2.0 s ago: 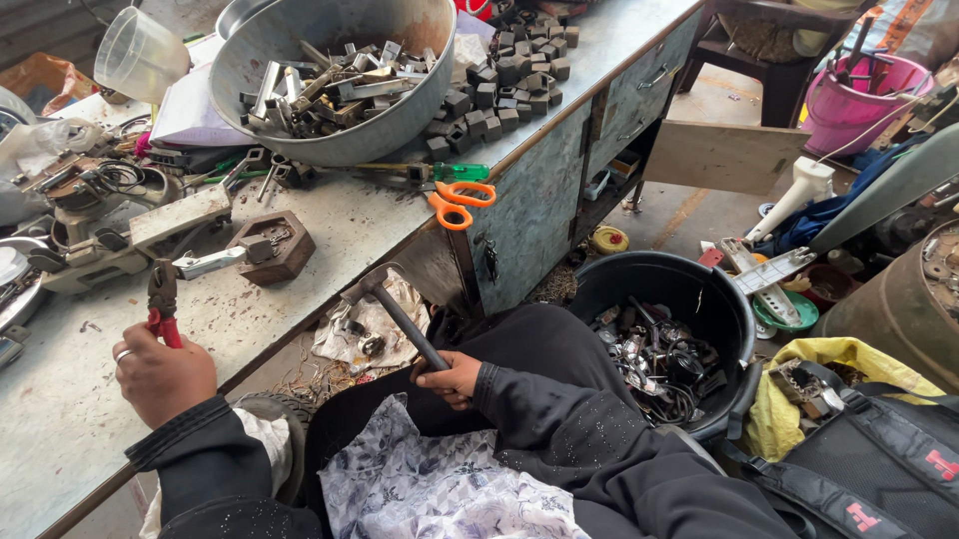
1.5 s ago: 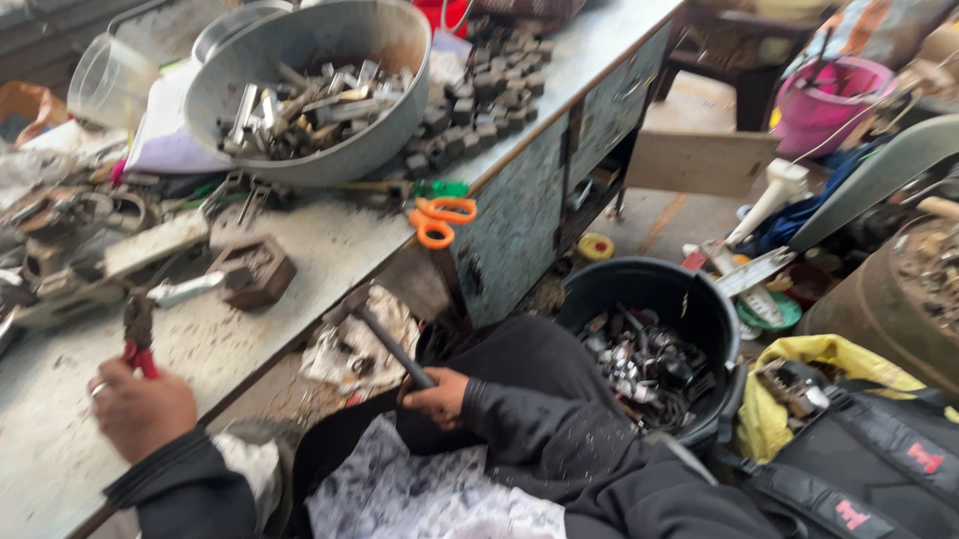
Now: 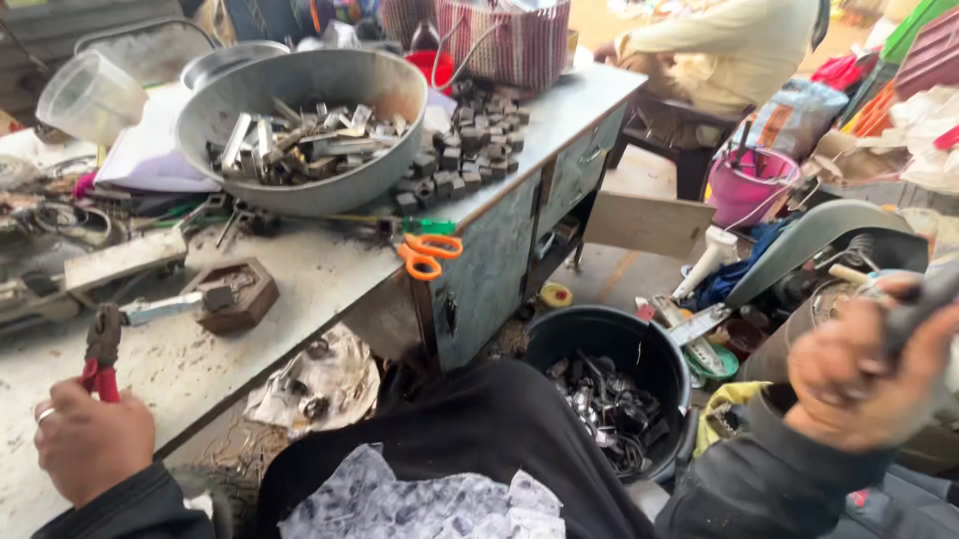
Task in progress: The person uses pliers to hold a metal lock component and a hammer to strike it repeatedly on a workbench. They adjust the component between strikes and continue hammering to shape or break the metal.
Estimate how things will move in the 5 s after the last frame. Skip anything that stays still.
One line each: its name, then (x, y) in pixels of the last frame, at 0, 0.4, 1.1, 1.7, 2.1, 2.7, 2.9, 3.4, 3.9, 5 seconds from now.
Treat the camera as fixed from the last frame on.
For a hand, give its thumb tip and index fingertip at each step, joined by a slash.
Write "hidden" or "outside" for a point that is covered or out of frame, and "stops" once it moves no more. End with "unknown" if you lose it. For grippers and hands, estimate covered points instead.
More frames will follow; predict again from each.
claw hammer: (926, 296) (955, 308) (815, 130) (805, 142) (924, 274) (855, 241) (797, 178) (584, 201) (607, 206) (512, 321)
left hand: (127, 398)/(92, 407) (139, 388)/(96, 402) (136, 404)/(94, 409) (133, 393)/(88, 407) (133, 397)/(88, 413) (140, 386)/(88, 399) stops
right hand: outside/(925, 322) outside/(951, 289) (828, 158)/(786, 160) (807, 207)/(782, 213) (853, 267)/(830, 275) (755, 252)/(735, 251) (674, 257)/(648, 256) (590, 270)/(601, 248) (584, 276)/(594, 255) (553, 324)/(541, 281)

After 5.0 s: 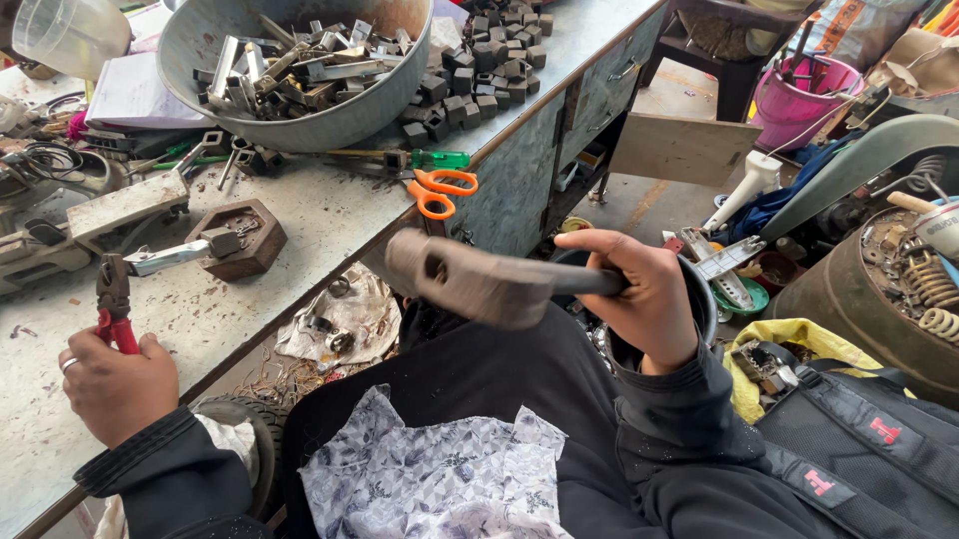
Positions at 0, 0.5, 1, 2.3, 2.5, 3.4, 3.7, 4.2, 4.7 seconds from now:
claw hammer: (532, 281) (505, 310) (500, 317) (467, 343) (451, 345) (290, 246) (248, 170) (223, 153) (269, 125)
red-handled pliers: (114, 307) (114, 306) (114, 307) (117, 310) (118, 306) (149, 285) (166, 291) stops
silver metal lock component with dark square end: (180, 253) (180, 253) (180, 254) (183, 256) (184, 255) (203, 237) (211, 248) stops
left hand: (152, 347)/(103, 354) (151, 345)/(109, 353) (152, 345)/(107, 356) (153, 343)/(104, 351) (153, 341)/(103, 348) (147, 327)/(113, 315) (159, 323)/(126, 317) (146, 331)/(122, 318) (144, 331)/(126, 320)
right hand: (575, 286)/(565, 240) (554, 289)/(558, 238) (553, 288)/(557, 239) (526, 310)/(520, 241) (517, 312)/(500, 245) (357, 309)/(343, 289) (349, 275)/(316, 220) (328, 252)/(292, 210) (347, 221)/(306, 185)

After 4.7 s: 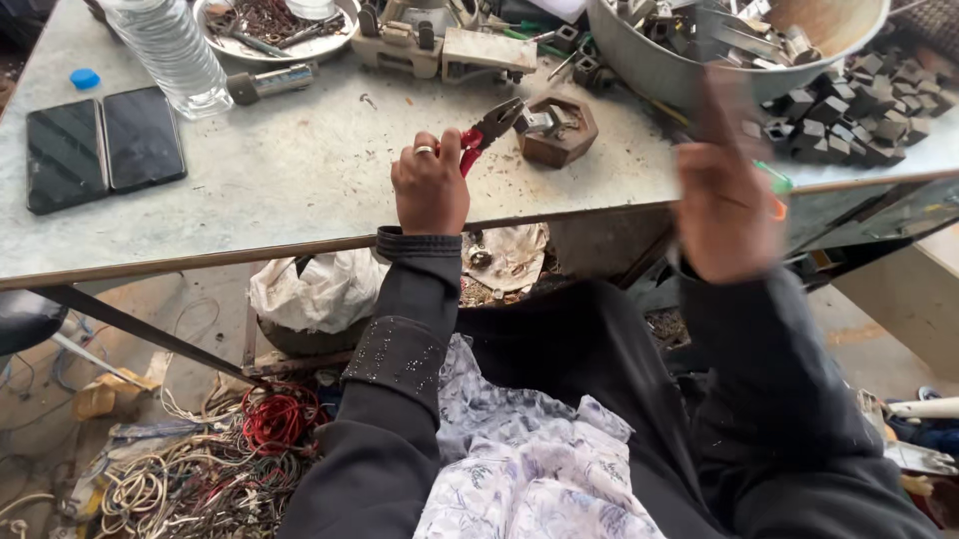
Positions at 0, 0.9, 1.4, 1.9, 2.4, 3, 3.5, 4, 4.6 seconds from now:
claw hammer: (710, 52) (631, 75) (587, 121) (571, 141) (614, 159) (566, 148) (629, 156) (754, 85) (711, 81)
red-handled pliers: (481, 136) (475, 128) (477, 135) (468, 131) (497, 155) (484, 152) (449, 120) stops
silver metal lock component with dark square end: (539, 120) (531, 112) (534, 119) (522, 112) (546, 136) (535, 137) (510, 105) (508, 112) (514, 105)
left hand: (445, 155)/(448, 139) (440, 154)/(442, 133) (440, 156)/(440, 137) (441, 162)/(442, 141) (456, 162)/(465, 144) (452, 161)/(454, 147) (430, 156)/(422, 135) stops
right hand: (686, 176)/(693, 124) (643, 180)/(654, 126) (607, 203)/(608, 154) (596, 224)/(599, 177) (615, 232)/(629, 187) (588, 215)/(600, 168) (633, 240)/(649, 195) (676, 212)/(738, 175) (635, 204)/(650, 141)

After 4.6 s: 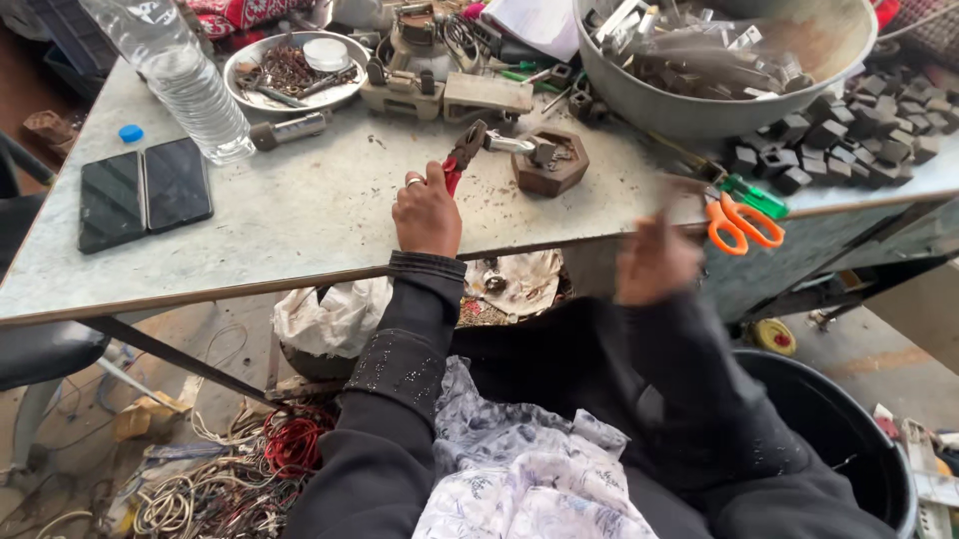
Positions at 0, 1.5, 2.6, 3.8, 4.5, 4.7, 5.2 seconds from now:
claw hammer: (689, 127) (594, 188) (580, 166) (586, 176) (637, 169) (555, 181) (579, 183)
left hand: (439, 192)/(430, 177) (478, 186)/(445, 177) (460, 186)/(454, 200) (477, 179)/(437, 182) (467, 170)/(437, 168) (467, 176)/(435, 172) (470, 178)/(436, 171)
right hand: (624, 239)/(634, 181) (598, 263)/(610, 218) (591, 238)/(596, 187) (599, 258)/(611, 208) (621, 270)/(636, 210) (589, 260)/(590, 209) (589, 258)/(601, 210)

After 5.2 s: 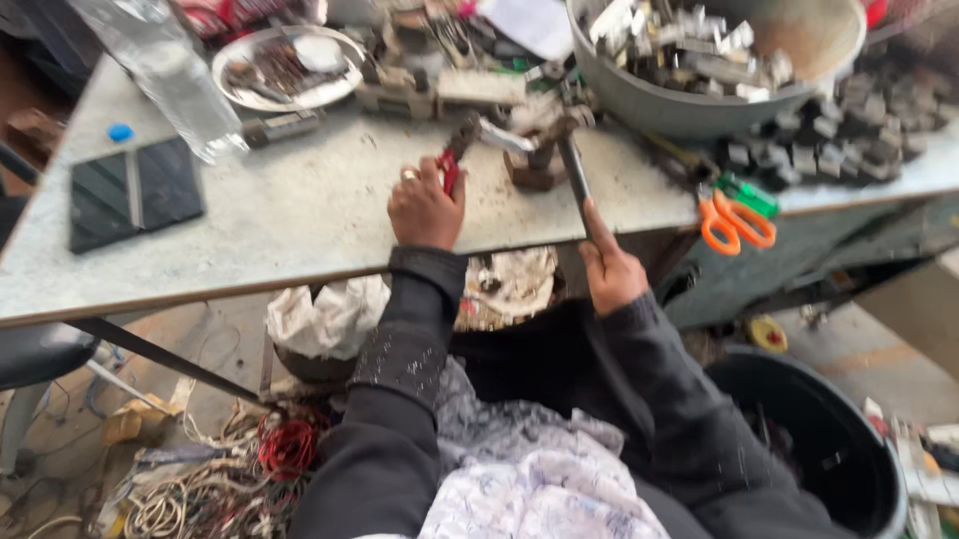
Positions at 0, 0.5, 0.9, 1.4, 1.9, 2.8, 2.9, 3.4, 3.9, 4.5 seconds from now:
claw hammer: (574, 172) (570, 182) (567, 180) (759, 106) (741, 83) (598, 171) (691, 105) (616, 120) (566, 164) (625, 208)
red-handled pliers: (454, 151) (463, 153) (457, 156) (461, 155) (465, 150) (454, 159) (455, 156) (457, 149) (471, 163) (489, 214)
silver metal lock component with dark square end: (506, 138) (514, 140) (509, 143) (519, 145) (521, 137) (509, 144) (511, 141) (510, 131) (517, 144) (538, 180)
left hand: (464, 170)/(430, 163) (466, 179)/(439, 164) (450, 191)/(433, 169) (449, 191)/(435, 167) (455, 190)/(439, 165) (465, 179)/(430, 160) (466, 181)/(431, 160) (465, 176)/(434, 152) (471, 181)/(443, 154) (472, 218)/(473, 193)
right hand: (585, 247)/(596, 199) (571, 266)/(585, 219) (571, 265)/(584, 214) (652, 232)/(669, 184) (671, 220)/(708, 159) (619, 244)/(641, 183) (720, 205)/(683, 188) (630, 213)/(641, 152) (582, 227)/(592, 171) (630, 272)/(643, 230)

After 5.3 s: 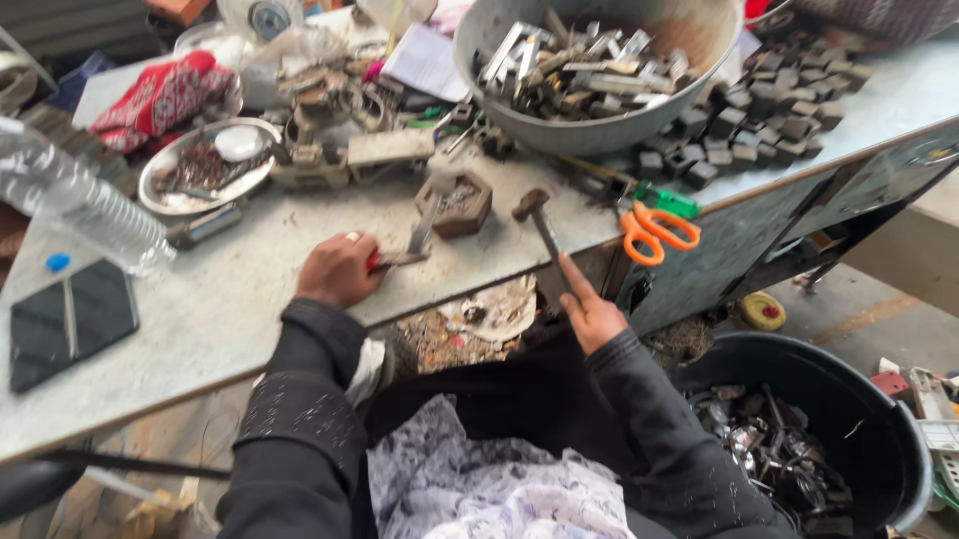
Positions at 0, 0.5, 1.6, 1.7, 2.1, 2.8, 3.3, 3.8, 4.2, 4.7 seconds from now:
claw hammer: (544, 232) (539, 226) (540, 240) (538, 239) (538, 239) (547, 234) (538, 245) (534, 250) (535, 255) (540, 262)
red-handled pliers: (390, 260) (363, 263) (360, 240) (358, 240) (358, 242) (370, 239) (374, 235) (367, 241) (369, 242) (377, 247)
silver metal lock component with dark square end: (427, 219) (411, 220) (410, 208) (410, 208) (410, 208) (424, 205) (425, 201) (421, 206) stops
left hand: (382, 267)/(373, 253) (368, 264)/(354, 250) (363, 245)/(356, 226) (362, 245)/(354, 225) (361, 247)/(353, 228) (371, 241)/(351, 234) (374, 240)/(358, 235) (370, 246)/(358, 235) stops
right hand: (568, 302)/(572, 257) (555, 296)/(560, 246) (553, 311)/(561, 258) (553, 312)/(564, 258) (554, 314)/(563, 258) (556, 316)/(565, 269) (551, 320)/(560, 264) (543, 326)/(554, 273) (543, 328)/(556, 278) (545, 333)/(558, 283)

